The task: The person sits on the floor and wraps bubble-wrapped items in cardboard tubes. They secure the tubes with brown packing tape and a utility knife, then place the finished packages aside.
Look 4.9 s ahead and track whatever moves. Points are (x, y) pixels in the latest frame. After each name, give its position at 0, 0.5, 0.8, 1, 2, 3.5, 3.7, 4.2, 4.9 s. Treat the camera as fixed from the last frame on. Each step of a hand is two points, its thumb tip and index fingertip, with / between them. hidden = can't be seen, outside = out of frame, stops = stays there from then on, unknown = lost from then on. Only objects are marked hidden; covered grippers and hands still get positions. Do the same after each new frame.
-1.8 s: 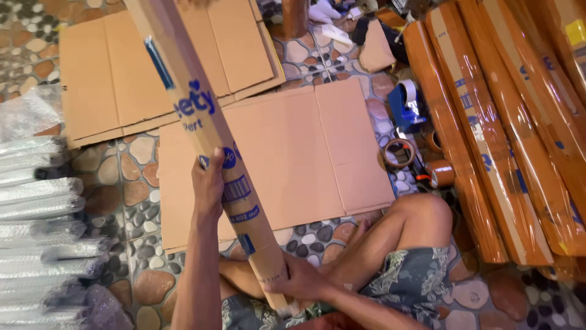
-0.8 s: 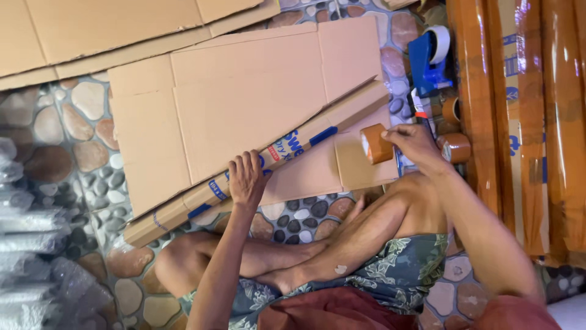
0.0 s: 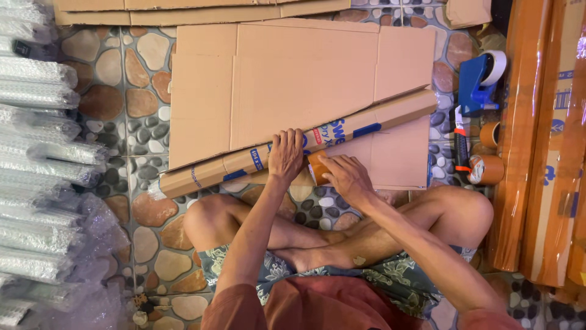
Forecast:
cardboard tube with blue print: (299, 144) (297, 144) (300, 145) (299, 145) (298, 142) (304, 206) (285, 187) (261, 160) (268, 162)
brown packing tape roll: (320, 168) (318, 168) (322, 157) (321, 157) (311, 137) (331, 242) (320, 229) (288, 169) (423, 147)
left hand: (298, 145)/(296, 130) (301, 147)/(296, 130) (308, 151)/(297, 133) (301, 141)/(296, 133) (301, 156)/(300, 122) (325, 230)/(293, 189) (305, 211)/(286, 157) (275, 160)/(270, 146) (272, 157)/(266, 146)
right hand: (325, 173)/(319, 159) (342, 207)/(340, 210) (306, 123)/(310, 118) (302, 128)/(306, 118) (306, 133)/(314, 142) (305, 221)/(310, 234) (288, 220)/(294, 228) (264, 200)/(272, 189) (398, 162)/(413, 162)

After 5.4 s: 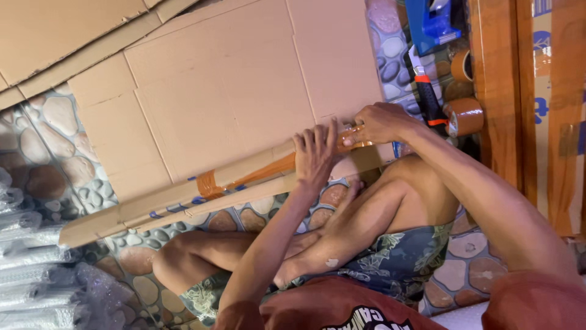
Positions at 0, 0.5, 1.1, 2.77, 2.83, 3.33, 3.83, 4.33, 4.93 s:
cardboard tube with blue print: (212, 184) (234, 229) (219, 194) (300, 140) (301, 138) (274, 158) (240, 148) (249, 136) (252, 137)
brown packing tape roll: (362, 134) (370, 228) (325, 171) (118, 238) (130, 228) (108, 244) (79, 213) (60, 218) (112, 190)
left hand: (338, 160)/(327, 120) (363, 228)/(337, 141) (340, 158)/(328, 134) (128, 230)/(108, 232) (140, 221)/(119, 218) (81, 242)/(96, 229) (113, 196)/(89, 204) (135, 193)/(116, 209) (123, 205)/(104, 190)
right hand: (344, 142)/(363, 136) (371, 201)/(369, 208) (344, 142)/(332, 157) (356, 115)/(344, 80) (354, 120)/(343, 85) (379, 95)/(399, 110) (287, 84)/(304, 60) (46, 231)/(74, 218) (107, 198)/(121, 187)

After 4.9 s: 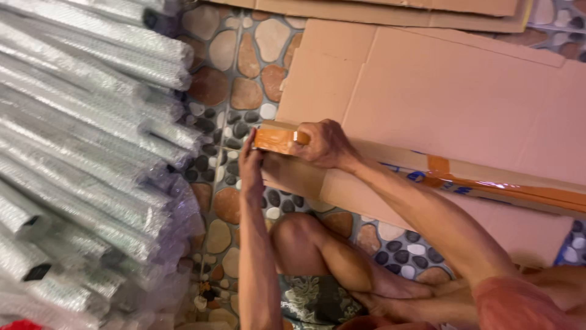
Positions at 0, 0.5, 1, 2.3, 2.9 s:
cardboard tube with blue print: (435, 171) (488, 172) (476, 181) (373, 159) (469, 179)
brown packing tape roll: (298, 140) (362, 146) (357, 151) (560, 188) outside
left hand: (261, 151)/(252, 128) (249, 116)/(259, 115) (309, 121)/(304, 126) (423, 196)/(431, 154) (578, 252)/outside
right hand: (290, 145)/(305, 142) (356, 155)/(363, 149) (355, 160)/(364, 158) (544, 185)/(561, 195) outside

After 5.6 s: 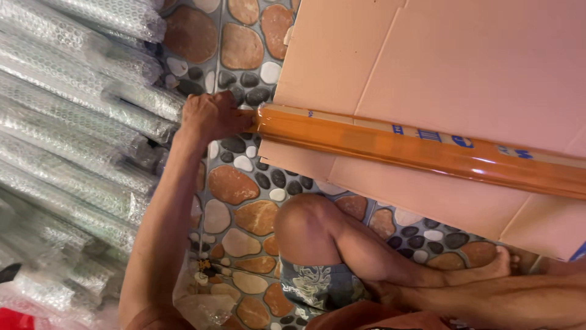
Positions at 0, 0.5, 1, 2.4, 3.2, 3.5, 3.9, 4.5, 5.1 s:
cardboard tube with blue print: hidden hidden (449, 162) (419, 163) (327, 133) (349, 129) (385, 135) (388, 134) (370, 130)
brown packing tape roll: (236, 120) (222, 101) (243, 59) (309, 125) outside outside outside outside outside
left hand: (255, 119)/(234, 111) (195, 85)/(206, 81) (270, 83)/(210, 61) (266, 71)/(263, 67) (206, 84)/(206, 58) (490, 221)/(545, 186) (515, 197)/(576, 206) (534, 238)/outside (536, 243)/(568, 214)

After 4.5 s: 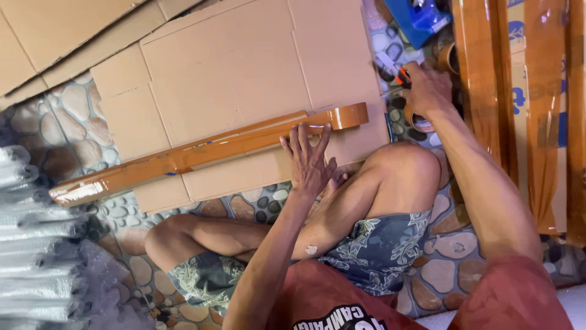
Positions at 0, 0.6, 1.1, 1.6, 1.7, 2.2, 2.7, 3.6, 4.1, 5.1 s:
cardboard tube with blue print: (188, 157) (183, 160) (181, 159) (184, 155) (186, 159) (182, 160) (182, 125) (463, 79) stops
brown packing tape roll: (349, 116) (349, 116) (344, 115) (393, 80) (396, 86) stops
orange and black utility knife: (399, 73) (372, 49) (348, 28) stops
creased cardboard sheet: (240, 101) (240, 101) (240, 101) (240, 101) (240, 101) (240, 101) (240, 101) (240, 101) (240, 112) (242, 133)
left hand: (332, 161)/(328, 125) (336, 164)/(326, 133) (335, 161)/(326, 123) (313, 154)/(312, 131) (289, 156)/(280, 123) (254, 165)/(237, 129) (278, 175)/(272, 157) (218, 189)/(229, 157) (193, 197)/(187, 170) (197, 199)/(190, 188)
right hand: (401, 94)/(408, 74) (323, 115)/(327, 123) (329, 126)/(344, 114) (361, 98)/(378, 74) (333, 97)/(348, 67) (291, 124)/(308, 106) (310, 177)/(313, 126) (481, 106)/(488, 87) (308, 155)/(288, 143) (308, 160)/(297, 135)

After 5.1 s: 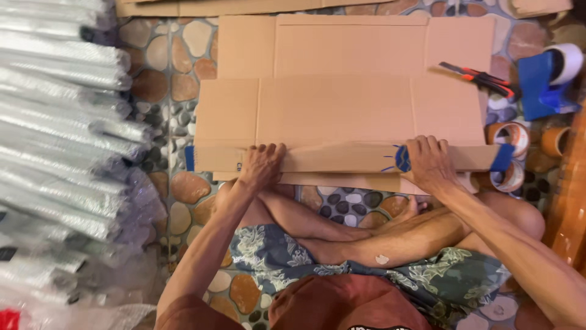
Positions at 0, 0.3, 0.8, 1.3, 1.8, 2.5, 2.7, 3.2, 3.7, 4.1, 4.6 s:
creased cardboard sheet: (341, 126) (344, 133) (351, 132) (337, 127) (331, 125) (334, 129) (334, 129) (334, 129) (334, 129) (326, 137) (347, 136)
long bubble-wrapped rod: hidden outside outside outside outside outside (62, 259) (236, 205) (334, 159) (305, 151) hidden
left hand: (278, 169)/(279, 156) (259, 159)/(261, 151) (246, 166)/(249, 164) (248, 168)/(247, 165) (8, 227)/outside outside/(27, 249) (200, 239)/(215, 226) (398, 249)/(379, 238) (354, 182)/(346, 166) (357, 169)/(344, 147) (271, 131)/(246, 119)
right hand: (401, 174)/(407, 148) (408, 177)/(407, 165) (393, 180)/(387, 176) (396, 180)/(382, 174) (386, 181)/(394, 160) (326, 192)/(326, 186) (266, 200)/(262, 181) (311, 223)/(285, 193) (386, 166)/(360, 150) (370, 168)/(381, 150) (372, 173)/(374, 143)

